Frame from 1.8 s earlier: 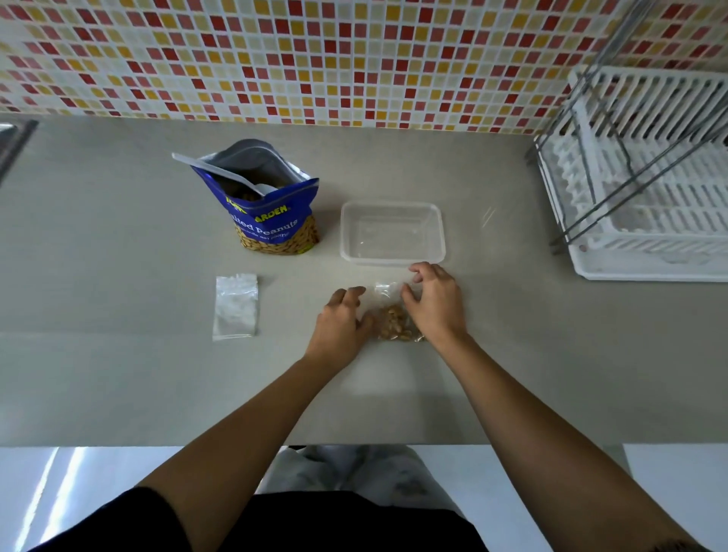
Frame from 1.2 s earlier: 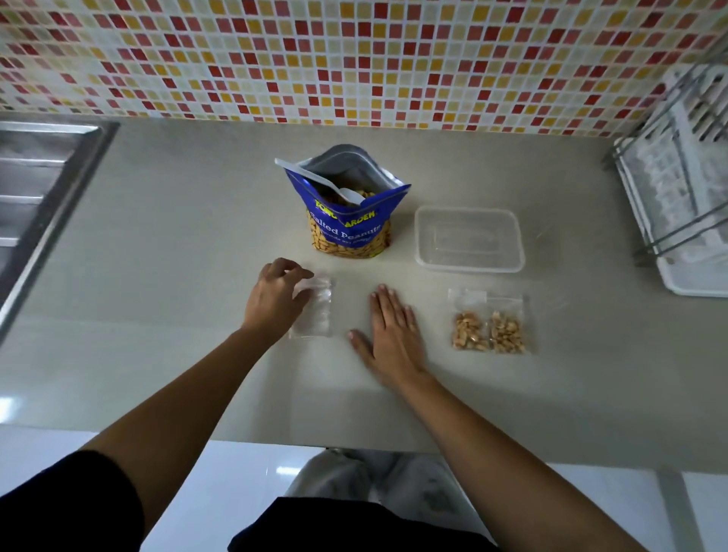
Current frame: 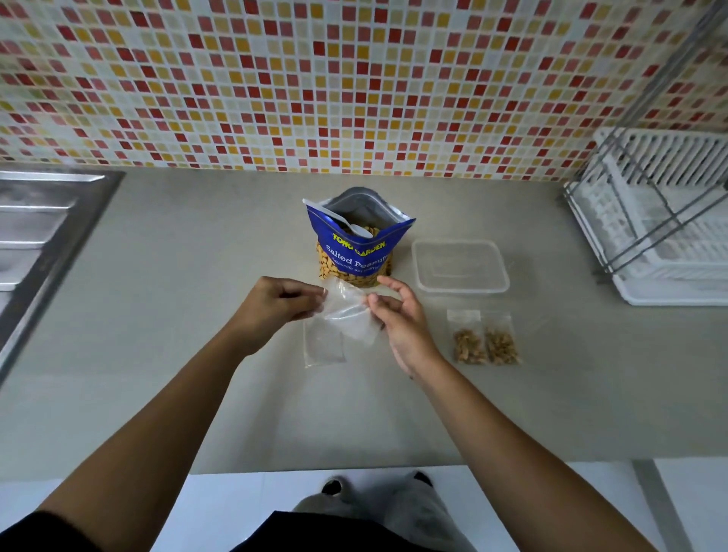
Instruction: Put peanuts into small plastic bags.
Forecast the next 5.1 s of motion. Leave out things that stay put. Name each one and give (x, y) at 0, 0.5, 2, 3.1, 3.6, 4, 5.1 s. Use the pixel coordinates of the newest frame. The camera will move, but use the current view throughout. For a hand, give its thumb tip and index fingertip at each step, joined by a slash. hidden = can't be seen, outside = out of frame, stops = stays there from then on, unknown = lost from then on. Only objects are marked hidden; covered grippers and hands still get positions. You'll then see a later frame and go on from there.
white plastic spoon: (339, 219) (339, 219) (339, 219) (346, 222) (349, 212) (360, 219) (351, 206)
small clear zip bag: (348, 311) (350, 298) (409, 237) (410, 229) (416, 229) (419, 229) (422, 223)
left hand: (317, 300)/(325, 293) (314, 288)/(316, 286) (377, 226)/(384, 231) (331, 198)/(337, 204) (324, 187)/(332, 195) (338, 190)/(342, 196) (320, 179)/(329, 185)
right hand: (368, 296)/(377, 280) (364, 306)/(383, 272) (380, 256)/(388, 208) (386, 230)/(398, 213) (389, 231)/(399, 211) (394, 229)/(404, 212) (395, 229)/(404, 211)

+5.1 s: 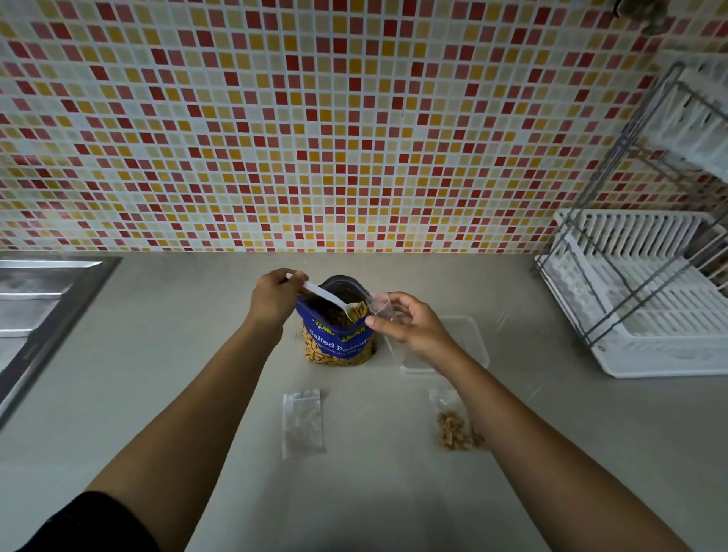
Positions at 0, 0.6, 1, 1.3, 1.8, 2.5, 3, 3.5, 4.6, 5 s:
white plastic spoon: (326, 296) (300, 265) (326, 246) (305, 222) (333, 300) (334, 307) (337, 300) (326, 292) (336, 238) (320, 285)
small clear zip bag: (390, 315) (371, 303) (358, 292) (365, 292) (382, 308) (383, 307) (385, 308) (394, 303) (359, 288) (381, 306)
left hand: (297, 274)/(306, 277) (263, 234)/(273, 240) (311, 201)/(314, 213) (270, 178)/(276, 187) (321, 283)/(323, 286) (318, 283)/(325, 294) (311, 277)/(317, 282) (292, 271)/(297, 276) (322, 192)/(321, 198) (298, 251)/(306, 256)
right hand: (367, 320)/(376, 299) (350, 317)/(365, 283) (336, 300)/(353, 274) (344, 290)/(362, 268) (361, 307)/(373, 289) (362, 310)/(375, 292) (364, 313)/(375, 295) (373, 305)/(384, 285) (336, 289)/(354, 266) (360, 283)/(387, 291)

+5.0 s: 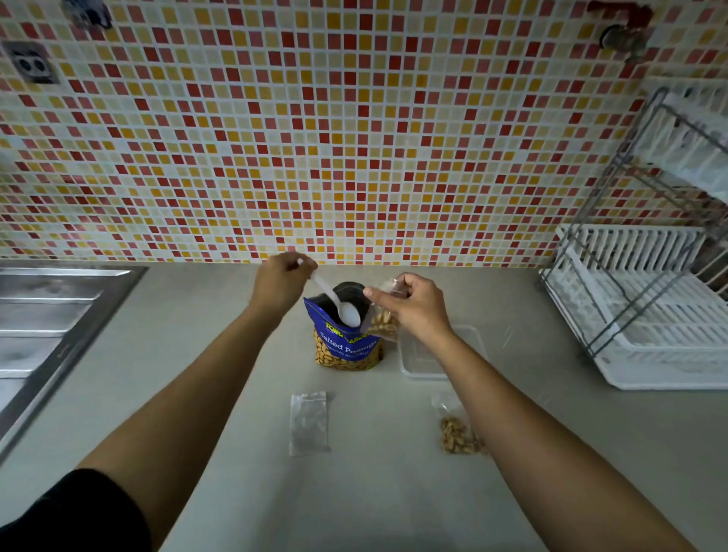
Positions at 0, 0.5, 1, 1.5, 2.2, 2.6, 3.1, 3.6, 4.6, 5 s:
white plastic spoon: (329, 291) (326, 310) stops
small clear zip bag: (384, 312) (396, 312) (405, 389) (420, 428) (420, 435) stops
small clear zip bag: (308, 423) (308, 423) (308, 423) (308, 423) (308, 423) (311, 423) (315, 422) (333, 426) (347, 409) (353, 398)
left hand: (309, 259)/(317, 265) (377, 329)/(377, 313) (406, 405)/(408, 409) (417, 441)/(409, 418) (301, 410)/(301, 394) (305, 412)/(304, 397) (308, 425)/(302, 410) (323, 403)/(322, 384) (316, 404)/(313, 400) (326, 393)/(331, 386)
right hand: (364, 289)/(390, 297) (381, 283)/(410, 298) (419, 368)/(417, 363) (432, 403)/(432, 402) (346, 407)/(343, 393) (326, 417)/(327, 406) (335, 413)/(331, 411) (335, 397)/(335, 392) (367, 402)/(381, 373) (380, 389)/(394, 362)

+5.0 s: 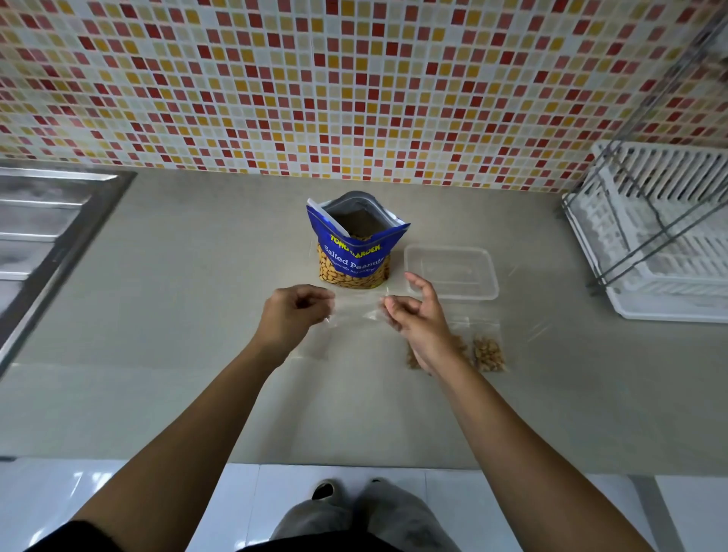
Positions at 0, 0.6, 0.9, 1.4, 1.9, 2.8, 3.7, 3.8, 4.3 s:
white plastic spoon: (330, 220) (330, 220) (330, 220) (330, 220) (353, 215) (343, 212) (330, 153) (339, 147) (344, 220)
small clear zip bag: (357, 308) (363, 294) (369, 281) (392, 246) (396, 224) (404, 223) (368, 195) (367, 192) (394, 213)
left hand: (329, 303)/(334, 297) (330, 286)/(322, 262) (353, 269)/(338, 238) (311, 204)/(292, 203) (342, 186)/(340, 188) (315, 182)/(323, 194) (311, 102)/(315, 119) (326, 94)/(323, 109) (337, 201)/(336, 202)
right hand: (385, 303)/(401, 277) (356, 309)/(378, 259) (341, 305)/(360, 248) (365, 260)/(383, 222) (373, 237)/(387, 214) (381, 234)/(397, 210) (344, 203)/(367, 182) (342, 198)/(366, 178) (372, 209)/(391, 199)

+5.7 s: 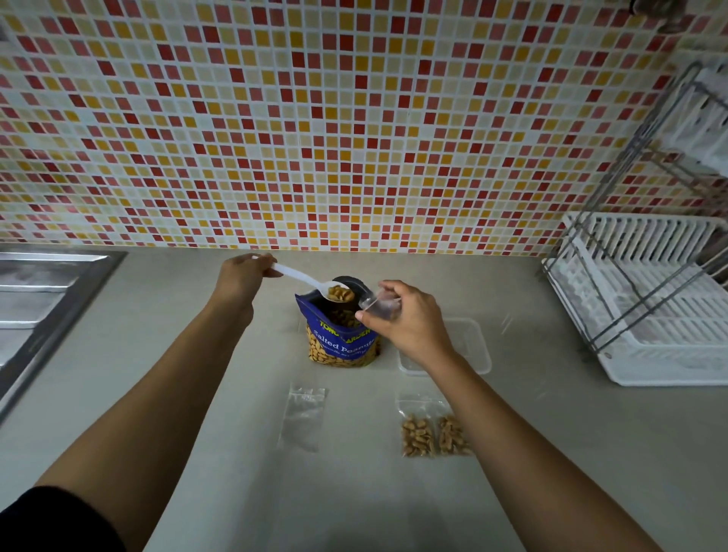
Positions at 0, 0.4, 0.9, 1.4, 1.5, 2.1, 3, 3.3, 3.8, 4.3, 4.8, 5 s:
white plastic spoon: (304, 278) (333, 253) (317, 299) (309, 299) stops
small clear zip bag: (382, 305) (363, 297) (383, 317) (379, 312) (374, 322) (386, 420) (381, 430) stops
small clear zip bag: (303, 418) (303, 418) (303, 418) (303, 418) (303, 418) (303, 418) (314, 417) (310, 416) (304, 399) (326, 389) (352, 368) (352, 357)
left hand: (270, 251)/(274, 253) (324, 211)/(325, 223) (313, 278)/(307, 274) (374, 331)/(372, 323) (371, 337)/(369, 334) (376, 443)/(372, 422) (312, 403)/(312, 392) (292, 402)/(300, 382) (283, 388)/(290, 382) (302, 389)/(310, 379) (312, 359)/(318, 358) (307, 344)/(315, 341)
right hand: (355, 311)/(379, 280) (335, 296)/(357, 273) (363, 289)/(386, 296) (366, 282)/(382, 289) (373, 290)/(379, 288) (397, 397)/(399, 389) (352, 399)/(352, 385) (307, 423)/(328, 392) (318, 398)/(321, 394) (336, 378)/(343, 370) (372, 369)/(380, 347) (380, 354)/(384, 332)

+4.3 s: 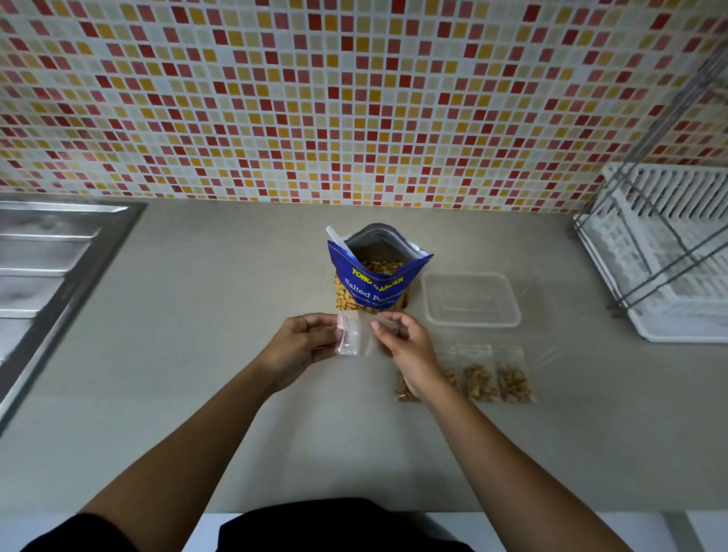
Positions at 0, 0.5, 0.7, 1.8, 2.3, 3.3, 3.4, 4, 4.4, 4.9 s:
white plastic spoon: (344, 245) (344, 245) (344, 245) hidden (350, 250) (371, 253) (376, 251) (373, 252) (371, 253) (379, 255)
small clear zip bag: (362, 335) (393, 313) (395, 302) (405, 248) (433, 239) (430, 260) stops
left hand: (338, 334)/(346, 325) (352, 303)/(358, 303) (348, 288)/(355, 285) (375, 236)/(383, 236) (356, 225)/(345, 215) (350, 228)/(363, 238) (351, 225)/(361, 233) (374, 251)/(373, 250) (352, 232)/(362, 239) (365, 233)/(372, 244)
right hand: (371, 325)/(378, 317) (411, 315)/(420, 293) (421, 299)/(426, 277) (377, 266)/(393, 211) (401, 247)/(415, 220) (404, 262)/(416, 244) (405, 260)/(416, 243) (411, 262)/(419, 242) stops

